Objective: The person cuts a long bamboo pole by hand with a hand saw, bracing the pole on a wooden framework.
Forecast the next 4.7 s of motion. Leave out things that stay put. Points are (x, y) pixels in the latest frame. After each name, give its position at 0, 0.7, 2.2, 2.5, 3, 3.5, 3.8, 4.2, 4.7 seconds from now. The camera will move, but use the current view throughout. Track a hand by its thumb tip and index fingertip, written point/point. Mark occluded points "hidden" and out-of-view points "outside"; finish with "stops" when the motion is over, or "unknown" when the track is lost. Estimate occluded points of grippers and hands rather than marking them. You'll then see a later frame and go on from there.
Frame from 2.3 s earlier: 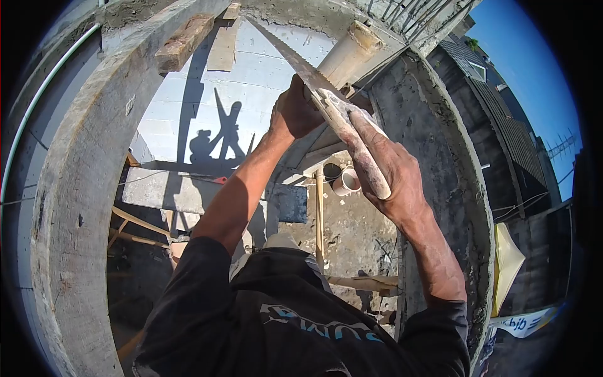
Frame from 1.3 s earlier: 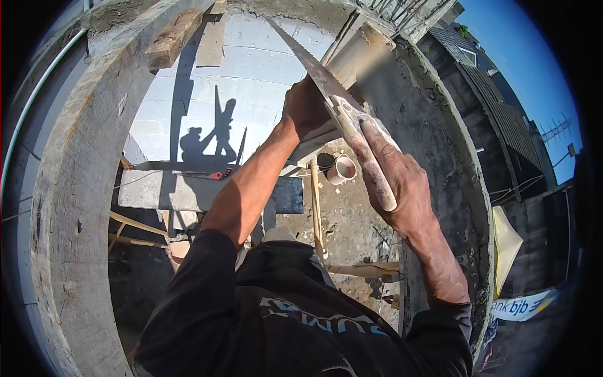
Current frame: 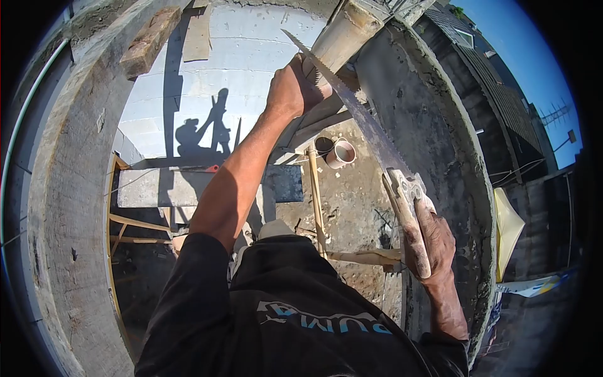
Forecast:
hand saw with pale handle: (379, 141) (307, 63) (370, 147) (301, 54) (313, 67) (331, 85) (302, 59) (348, 99) (307, 63)
long bamboo pole: (317, 74) (317, 58) (312, 70) (320, 56) (321, 57) (317, 58) (320, 57) (322, 62) (318, 58)
left hand: (329, 86)/(309, 69) (321, 87)/(310, 70) (322, 84)/(309, 71) (322, 85)/(315, 73) (327, 88)/(317, 75) (323, 84)/(309, 70) (326, 85)/(316, 74) (331, 89)/(317, 73) (325, 91)/(319, 78)
right hand: (406, 224)/(417, 194) (351, 145)/(353, 100) (399, 234)/(409, 206) (340, 129)/(342, 85) (356, 150)/(362, 104) (372, 163)/(378, 124) (351, 135)/(352, 94) (388, 179)/(396, 140) (355, 143)/(358, 102)

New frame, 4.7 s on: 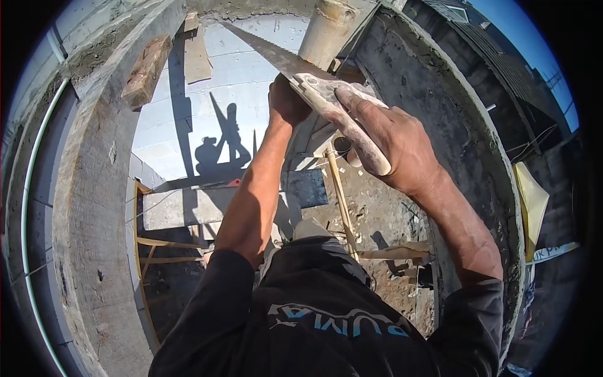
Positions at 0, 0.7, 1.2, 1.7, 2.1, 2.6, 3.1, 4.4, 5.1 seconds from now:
hand saw with pale handle: (294, 68) (383, 137) (388, 141) (386, 134) (391, 145) (368, 140) (367, 131) (298, 81) (362, 122)
long bamboo pole: (312, 60) (305, 72) (306, 77) (300, 77) (296, 81) (293, 95) (292, 92) (297, 63) (300, 79)
left hand: (324, 92)/(317, 79) (322, 90)/(304, 75) (317, 93)/(302, 79) (317, 90)/(306, 77) (313, 95)/(304, 80) (313, 89)/(295, 76) (312, 95)/(291, 83) (310, 87)/(291, 76) (312, 89)/(292, 79)
right hand: (357, 138)/(353, 97) (427, 212)/(433, 180) (429, 210)/(437, 179) (423, 206)/(433, 173) (429, 210)/(433, 183) (407, 228)/(413, 189) (410, 217)/(413, 177) (371, 163)/(357, 121) (412, 204)/(415, 170)

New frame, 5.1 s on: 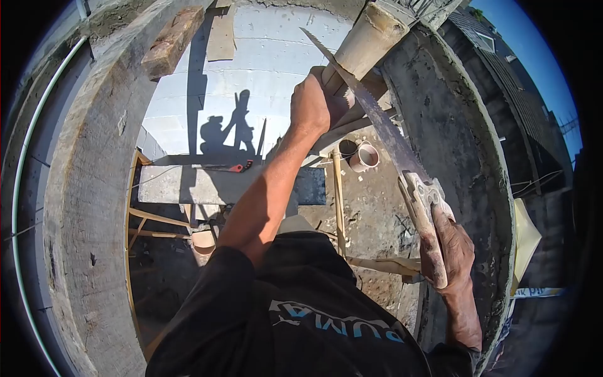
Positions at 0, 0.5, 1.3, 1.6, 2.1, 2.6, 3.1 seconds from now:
hand saw with pale handle: (393, 141) (390, 144) (390, 144) (311, 64) (380, 138) (389, 159) (426, 172)
long bamboo pole: (334, 81) (307, 73) (302, 77) (317, 65) (284, 77) (303, 88) (329, 115)
left hand: (344, 94)/(324, 78) (323, 82)/(300, 70) (321, 80)/(309, 73) (334, 100)/(333, 89) (308, 83)/(288, 68) (325, 91)/(299, 76) (332, 143)/(328, 115)
right hand: (424, 231)/(435, 200) (425, 225)/(437, 194) (426, 246)/(439, 208) (365, 153)/(366, 101) (421, 233)/(436, 203) (426, 251)/(446, 228) (460, 264)/(487, 241)

